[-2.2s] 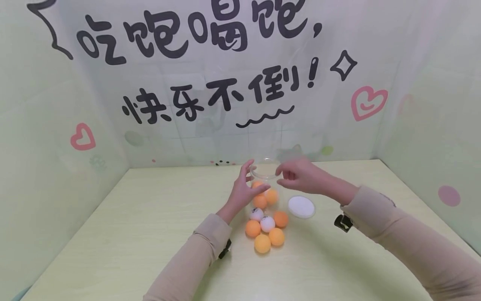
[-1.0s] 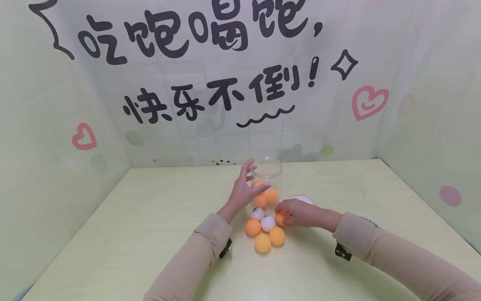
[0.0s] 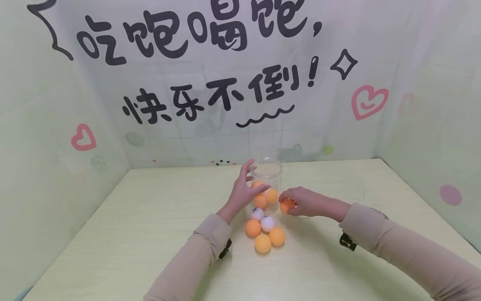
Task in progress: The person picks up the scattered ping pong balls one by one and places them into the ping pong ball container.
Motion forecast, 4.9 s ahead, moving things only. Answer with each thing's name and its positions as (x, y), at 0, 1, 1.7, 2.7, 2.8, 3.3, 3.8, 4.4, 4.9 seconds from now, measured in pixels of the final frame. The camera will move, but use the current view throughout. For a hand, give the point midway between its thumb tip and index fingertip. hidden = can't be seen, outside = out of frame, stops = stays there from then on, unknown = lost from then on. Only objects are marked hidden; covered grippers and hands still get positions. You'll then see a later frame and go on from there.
orange ping pong ball: (288, 207) (293, 184) (289, 170) (276, 163) (275, 163) (272, 165) (271, 185) hidden hidden
right hand: (277, 207) (283, 186) (279, 173) (266, 165) (265, 165) (263, 168) (261, 169) (264, 162) (271, 191)

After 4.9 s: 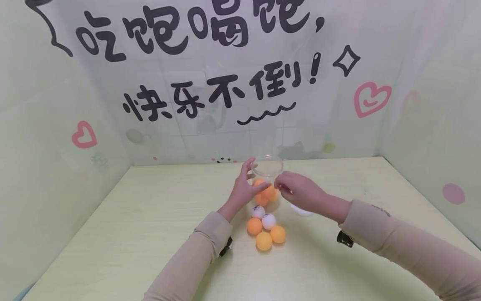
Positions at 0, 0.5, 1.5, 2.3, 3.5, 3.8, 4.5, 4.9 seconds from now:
yellow-orange ping pong ball: (278, 235) (278, 235) (285, 232) (289, 214) (289, 178) (286, 169) (276, 159) (273, 163)
right hand: (272, 189) (269, 232) (277, 233) (280, 215) (279, 180) (277, 171) (266, 159) (263, 164)

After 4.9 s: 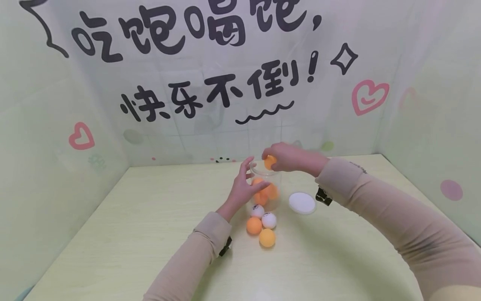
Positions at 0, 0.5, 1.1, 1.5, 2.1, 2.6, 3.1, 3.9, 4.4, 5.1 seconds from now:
yellow-orange ping pong ball: (271, 162) (271, 181) stops
orange ping pong ball: (254, 226) (254, 226) (254, 226) (254, 226) (254, 226) (254, 226) (249, 228) (237, 211) (236, 193) (238, 162)
left hand: (253, 169) (254, 169) (254, 169) (254, 169) (249, 169) (246, 215) (244, 228) (232, 211) (232, 189) (234, 160)

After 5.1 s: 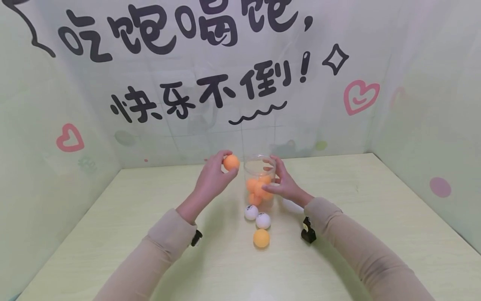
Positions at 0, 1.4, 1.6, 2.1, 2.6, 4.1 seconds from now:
orange ping pong ball: (231, 163) (262, 167) (255, 173) stops
yellow-orange ping pong ball: (262, 238) (262, 238) (262, 238) (262, 238) (261, 243) (250, 219)
left hand: (228, 161) (254, 157) (254, 157) (256, 180) (256, 243) (249, 220)

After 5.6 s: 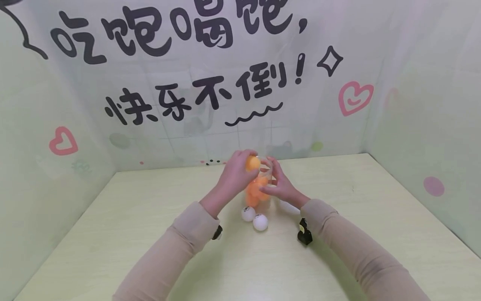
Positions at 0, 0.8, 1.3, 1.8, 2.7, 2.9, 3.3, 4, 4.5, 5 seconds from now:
yellow-orange ping pong ball: (253, 164) (264, 177) stops
white ping pong ball: (248, 214) (248, 214) (248, 214) (248, 213) (238, 214) (236, 215) (234, 212) (228, 202) (231, 187) (231, 172)
left hand: (250, 163) (253, 161) (254, 175) (243, 210) (235, 216) (233, 216) (231, 213) (225, 203) (226, 187) (227, 170)

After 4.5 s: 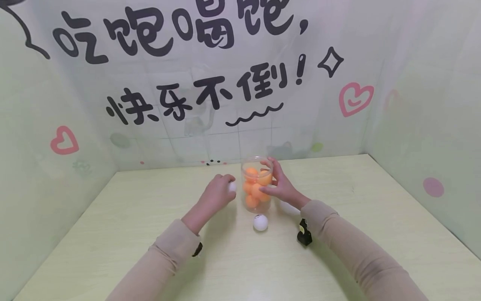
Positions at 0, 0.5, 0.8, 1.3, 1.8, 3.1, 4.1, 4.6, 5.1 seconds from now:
white ping pong ball: (232, 187) (231, 172) (237, 163) (250, 159) (252, 177) stops
white ping pong ball: (260, 222) (260, 222) (260, 222) (260, 222) (260, 222) (263, 223) (251, 227) (247, 223) (244, 213)
left hand: (227, 187) (227, 170) (233, 163) (246, 158) (246, 163) (258, 220) (249, 232) (246, 227) (242, 216)

